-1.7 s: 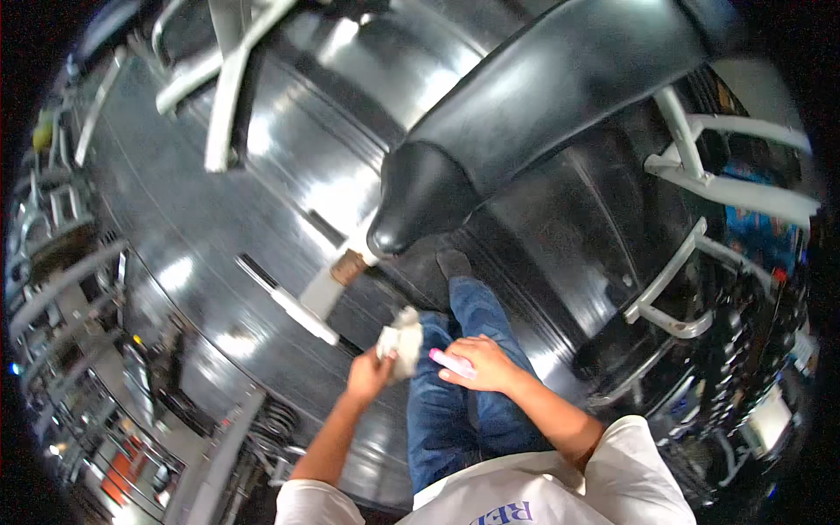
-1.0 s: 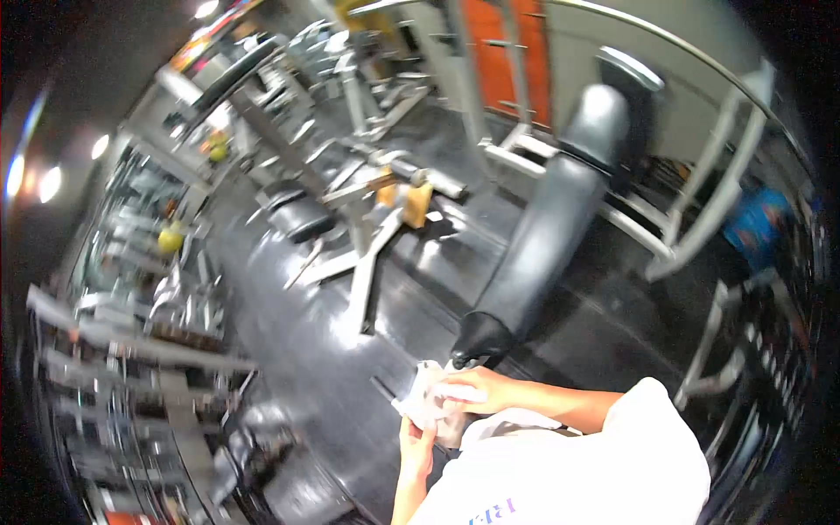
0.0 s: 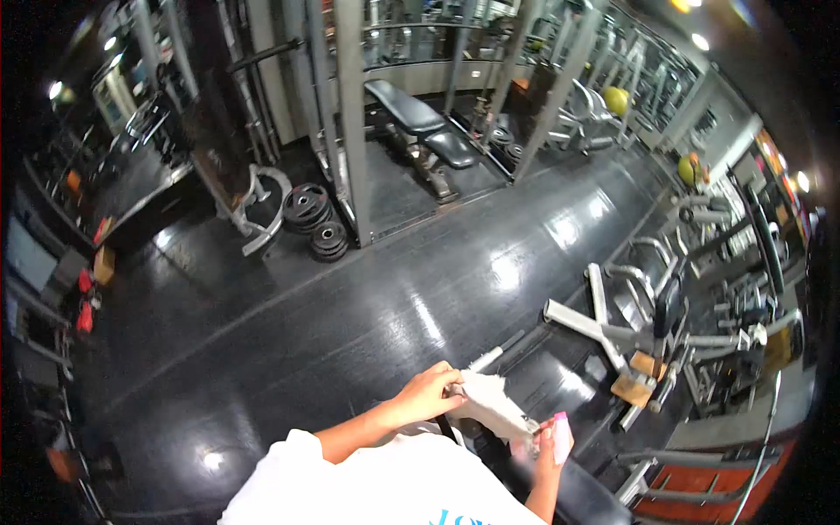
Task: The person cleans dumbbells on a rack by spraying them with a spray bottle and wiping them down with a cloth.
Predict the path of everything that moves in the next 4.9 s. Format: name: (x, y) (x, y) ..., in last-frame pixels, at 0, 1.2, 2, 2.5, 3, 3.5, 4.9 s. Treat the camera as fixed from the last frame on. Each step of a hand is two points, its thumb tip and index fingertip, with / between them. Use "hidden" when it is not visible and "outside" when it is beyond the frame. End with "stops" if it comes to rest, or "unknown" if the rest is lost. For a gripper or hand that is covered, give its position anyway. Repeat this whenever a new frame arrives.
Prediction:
clear spray bottle with pink and white nozzle: (551, 444) (235, 238) (164, 424) (178, 506) outside hidden hidden
off-white cleaning cloth: (491, 406) (200, 311) (181, 447) outside outside outside hidden
left hand: (466, 395)/(460, 380) (207, 296)/(203, 297) (207, 488)/(209, 492) outside outside outside unknown
right hand: (546, 425)/(546, 420) (227, 249)/(230, 249) (175, 441)/(174, 437) (188, 514)/(191, 513) outside outside unknown

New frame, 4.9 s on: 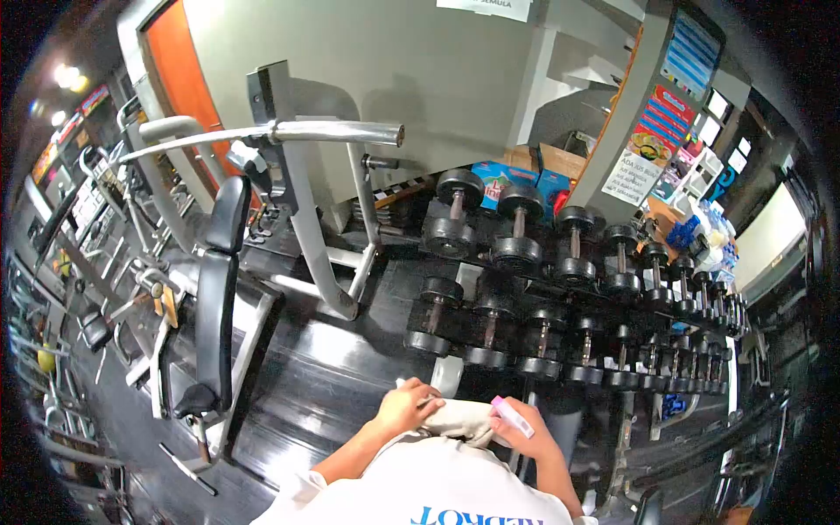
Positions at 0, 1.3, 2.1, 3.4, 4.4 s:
clear spray bottle with pink and white nozzle: (512, 419) (432, 312) (531, 258) (414, 270) (443, 207)
off-white cleaning cloth: (459, 419) (410, 281) (483, 248) (509, 213) (517, 260)
left hand: (441, 401)/(435, 392) (411, 283)/(426, 271) (426, 250)/(416, 232) (426, 266)/(412, 248) (449, 179)/(455, 191)
right hand: (491, 420)/(494, 413) (414, 318)/(414, 299) (523, 255)/(516, 250) (498, 203)/(515, 190) (493, 259)/(501, 238)

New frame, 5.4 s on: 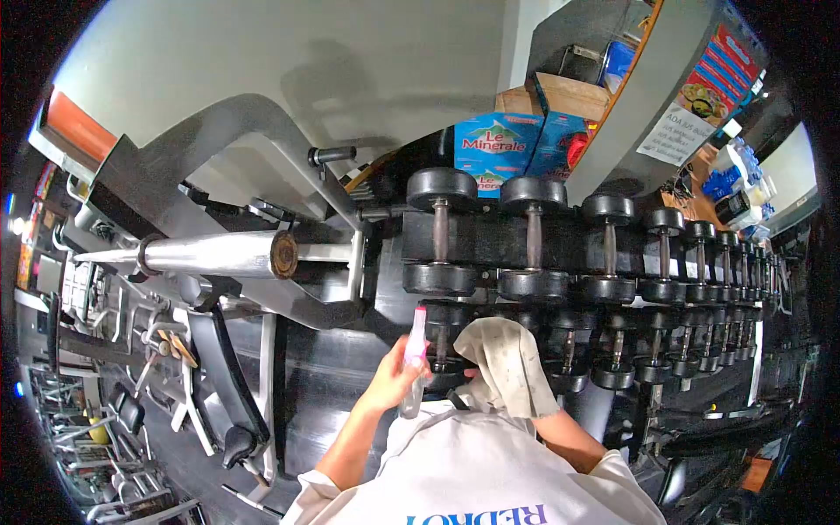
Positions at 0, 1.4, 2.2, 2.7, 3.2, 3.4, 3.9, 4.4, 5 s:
clear spray bottle with pink and white nozzle: (415, 365) (429, 315) (426, 317) (428, 317) (428, 315) (425, 317) (426, 315) (429, 315) (410, 335)
off-white cleaning cloth: (505, 366) (429, 195) (450, 229) (429, 204) (404, 231) (476, 175) (445, 160) (469, 177) (490, 241)
left hand: (425, 358)/(425, 340) (431, 330)/(415, 278) (429, 333)/(416, 279) (428, 334)/(414, 278) (426, 334)/(414, 279) (424, 334)/(414, 279) (423, 334)/(414, 279) (427, 333)/(413, 278) (415, 348)/(400, 304)
right hand: (485, 372)/(482, 335) (399, 199)/(401, 194) (462, 213)/(462, 212) (436, 204)/(437, 197) (417, 191)/(413, 197) (510, 118)/(492, 122) (399, 174)/(405, 175) (477, 168)/(475, 172) (504, 227)/(496, 216)

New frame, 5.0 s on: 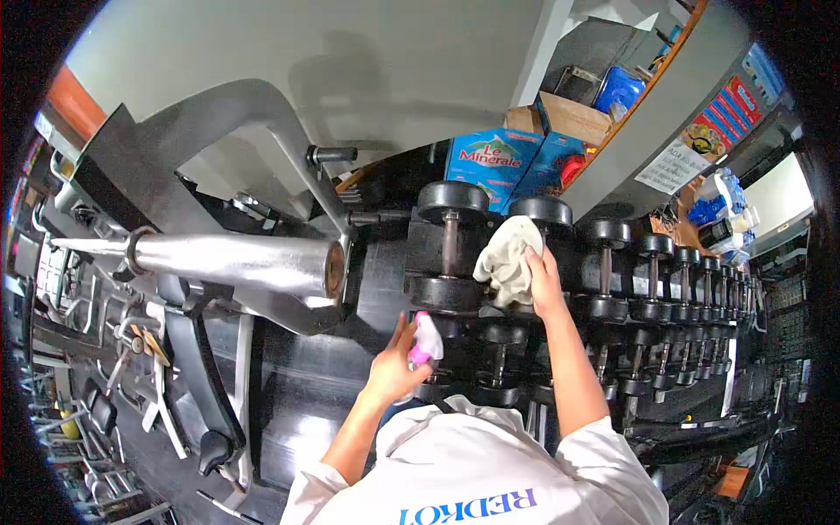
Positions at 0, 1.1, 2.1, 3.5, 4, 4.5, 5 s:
clear spray bottle with pink and white nozzle: (421, 349) (389, 382) (372, 373) (365, 373) (378, 362) (489, 343) (558, 299)
off-white cleaning cloth: (508, 260) (472, 276) (439, 324) (489, 272) (481, 324) (552, 360) (603, 360)
left hand: (426, 363)/(411, 317) (393, 392)/(388, 353) (378, 381)/(383, 352) (374, 383)/(374, 349) (391, 367)/(393, 336) (506, 323)/(502, 311) (567, 256)/(564, 270)
right hand: (524, 248)/(515, 236) (467, 287)/(472, 273) (477, 300)/(463, 295) (499, 282)/(485, 271) (502, 326)/(486, 321) (569, 359)/(555, 350) (616, 359)/(602, 353)

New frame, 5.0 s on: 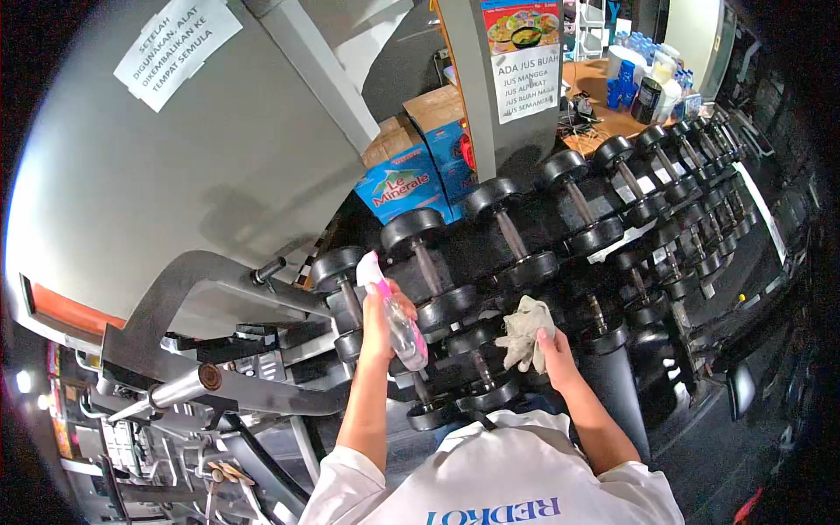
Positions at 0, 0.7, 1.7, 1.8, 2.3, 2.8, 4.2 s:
clear spray bottle with pink and white nozzle: (395, 316) (443, 398) (437, 351) (440, 346) (442, 339) (439, 340) (428, 345)
off-white cleaning cloth: (526, 333) (507, 322) (393, 239) (389, 231) (391, 253) (410, 224) (462, 250)
left hand: (368, 282)/(399, 285) (436, 378)/(446, 375) (447, 357)/(413, 319) (448, 357)/(412, 319) (446, 351)/(412, 317) (442, 354)/(411, 317) (434, 363)/(412, 317)
right hand: (539, 326)/(527, 326) (518, 316)/(507, 315) (400, 249)/(389, 231) (389, 249)/(380, 232) (386, 244)/(389, 242) (414, 205)/(419, 213) (454, 251)/(453, 245)

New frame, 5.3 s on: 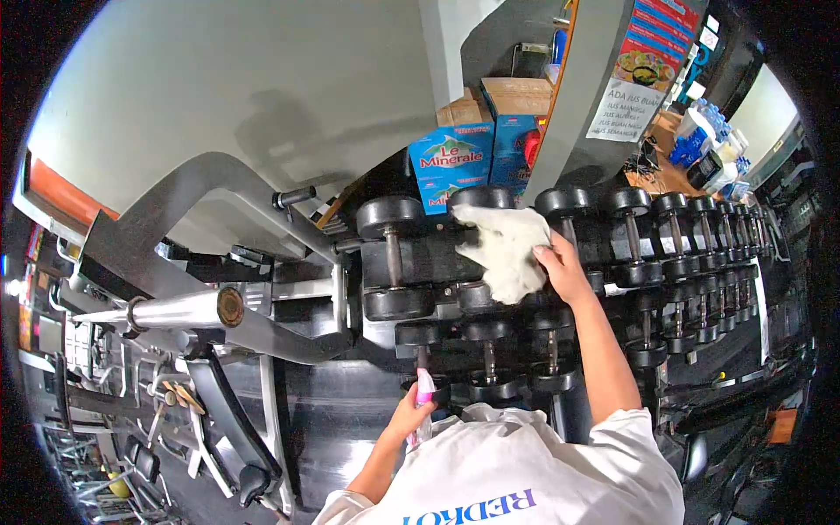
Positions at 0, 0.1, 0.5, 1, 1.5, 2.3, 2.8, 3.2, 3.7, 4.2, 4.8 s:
clear spray bottle with pink and white nozzle: (423, 403) (427, 403) (453, 381) (445, 401) (399, 404) (363, 398) (365, 386) (373, 377) (384, 383) (418, 376) (383, 394)
off-white cleaning cloth: (505, 249) (542, 246) (487, 289) (481, 294) (502, 239) (490, 264) (526, 324) (522, 261) (523, 308) (452, 324) (472, 267)
left hand: (434, 400)/(426, 380) (439, 403)/(434, 387) (465, 373)/(452, 345) (457, 398)/(449, 368) (411, 402)/(403, 374) (373, 397)/(375, 369) (374, 390)/(382, 361) (384, 382)/(392, 351) (397, 387)/(399, 356) (434, 383)/(434, 353) (396, 395)/(391, 374)
right hand: (535, 246)/(527, 225) (554, 254)/(548, 228) (472, 303)/(472, 291) (467, 303)/(460, 292) (505, 237)/(506, 222) (497, 265)/(494, 255) (543, 319)/(551, 307) (514, 274)/(519, 272) (524, 299)/(522, 291) (451, 328)/(447, 322) (452, 289)/(453, 288)

